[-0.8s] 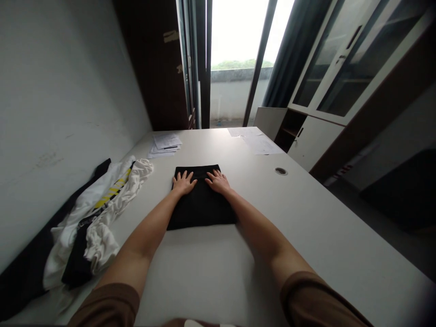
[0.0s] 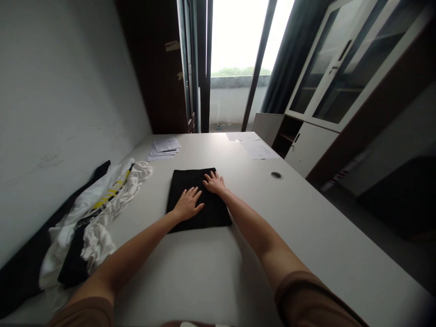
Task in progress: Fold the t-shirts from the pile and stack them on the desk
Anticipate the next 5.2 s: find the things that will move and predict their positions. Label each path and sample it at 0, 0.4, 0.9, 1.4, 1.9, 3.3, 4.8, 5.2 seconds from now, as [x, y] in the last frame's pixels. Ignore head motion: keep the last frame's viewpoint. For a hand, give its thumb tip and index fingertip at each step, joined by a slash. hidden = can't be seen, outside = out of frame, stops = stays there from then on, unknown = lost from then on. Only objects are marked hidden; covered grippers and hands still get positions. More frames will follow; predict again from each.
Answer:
left hand: [203, 204]/[202, 192] [206, 220]/[212, 208] [200, 208]/[199, 196] [198, 208]/[198, 197] [197, 211]/[196, 199] [197, 212]/[197, 200] [181, 199]/[181, 192] [181, 199]/[181, 193]
right hand: [204, 181]/[205, 175] [206, 180]/[208, 175] [204, 202]/[203, 192] [204, 209]/[205, 197] [201, 215]/[203, 201] [203, 213]/[201, 201] [214, 186]/[213, 181] [210, 181]/[211, 175]

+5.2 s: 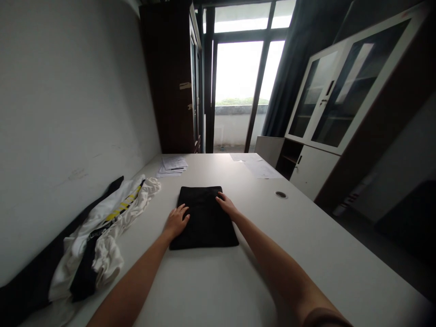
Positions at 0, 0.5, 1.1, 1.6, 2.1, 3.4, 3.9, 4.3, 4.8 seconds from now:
folded black t-shirt: [203, 215] [202, 215] [241, 213] [269, 202] hidden [271, 201] stops
plain off-white t-shirt: [120, 226] [120, 226] [120, 226] [120, 226] [120, 226] [120, 226] [120, 226] [124, 223] [185, 215]
left hand: [188, 214]/[188, 208] [186, 212]/[186, 207] [183, 210]/[184, 207] [186, 209]/[187, 207] [183, 208]/[185, 208] [182, 210]/[185, 209] [156, 208]/[157, 204] [142, 215]/[142, 212] [219, 231]/[222, 227]
right hand: [216, 198]/[217, 192] [216, 192]/[214, 187] [256, 194]/[253, 189] [280, 181]/[279, 177] unknown

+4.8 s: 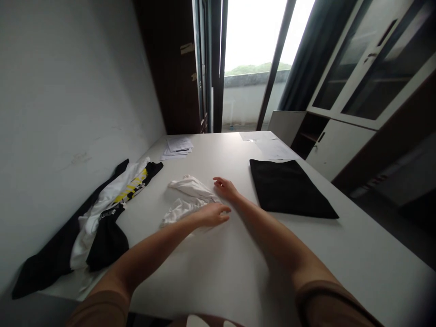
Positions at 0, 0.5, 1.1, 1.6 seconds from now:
plain off-white t-shirt: [189, 200] [197, 216] stops
left hand: [225, 217]/[229, 212] [187, 187]/[190, 181] [191, 178]/[187, 182] [189, 179]/[190, 171]
right hand: [216, 186]/[212, 182] [209, 193]/[205, 179] [212, 188]/[213, 186] [220, 179]/[219, 175]

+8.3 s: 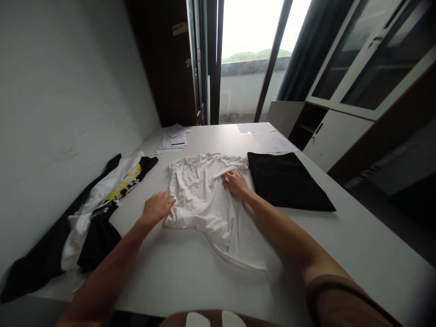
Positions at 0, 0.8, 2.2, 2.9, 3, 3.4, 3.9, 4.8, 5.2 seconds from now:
plain off-white t-shirt: [206, 202] [213, 202] [205, 213] [203, 211] stops
left hand: [177, 201]/[171, 205] [177, 205]/[184, 193] [155, 229]/[160, 239] [172, 210]/[163, 216] [165, 207]/[158, 211] [172, 196]/[169, 197] [154, 193]/[152, 196] [176, 233]/[172, 238] [158, 258]/[146, 267]
right hand: [225, 180]/[223, 177] [220, 186]/[217, 182] stops

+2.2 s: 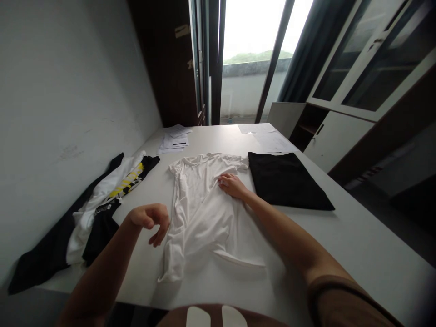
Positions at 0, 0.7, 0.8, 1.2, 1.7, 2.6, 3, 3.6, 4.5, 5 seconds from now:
left hand: [158, 223]/[162, 234] [173, 208]/[165, 213] [166, 204]/[159, 208] [173, 194]/[170, 195] [156, 191]/[154, 194] [177, 229]/[174, 234] [160, 252]/[149, 262] [208, 250]/[213, 244] [228, 213]/[229, 215] [188, 175]/[187, 171]

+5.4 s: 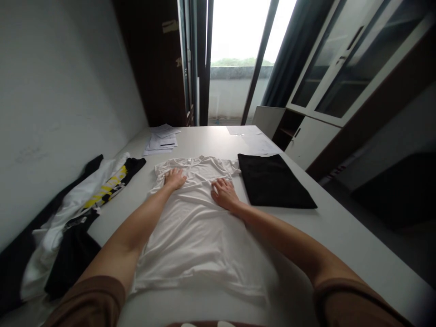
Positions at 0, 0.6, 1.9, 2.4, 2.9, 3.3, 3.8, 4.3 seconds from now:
plain off-white t-shirt: [196, 218] [192, 213] stops
right hand: [212, 189]/[211, 184] [208, 167]/[208, 163] [215, 165]/[215, 165] [215, 166]/[215, 165] [214, 166]/[214, 166] [214, 166]/[214, 166] [218, 161]/[220, 158] [221, 162]/[224, 157]

